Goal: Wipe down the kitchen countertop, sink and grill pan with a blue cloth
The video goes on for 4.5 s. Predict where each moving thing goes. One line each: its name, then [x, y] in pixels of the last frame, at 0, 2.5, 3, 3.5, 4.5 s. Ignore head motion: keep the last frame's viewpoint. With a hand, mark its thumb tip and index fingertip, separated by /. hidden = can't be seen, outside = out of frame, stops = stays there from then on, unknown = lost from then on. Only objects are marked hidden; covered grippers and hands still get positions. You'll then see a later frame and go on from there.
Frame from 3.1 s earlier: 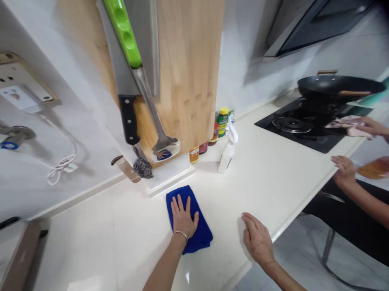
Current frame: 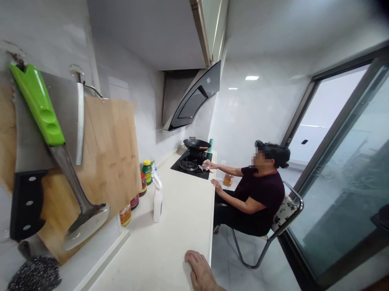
right hand: [199, 280]/[186, 264] [200, 278]/[189, 263] [198, 280]/[191, 269] [199, 279]/[192, 271] [200, 281]/[193, 273]

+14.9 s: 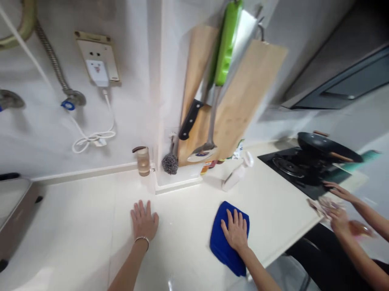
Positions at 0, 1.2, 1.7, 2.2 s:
blue cloth: [230, 238] [180, 233] [186, 231] hidden
left hand: [153, 214]/[148, 202] outside outside outside
right hand: [223, 222]/[229, 211] [172, 224]/[173, 209] [175, 228]/[176, 211] unknown

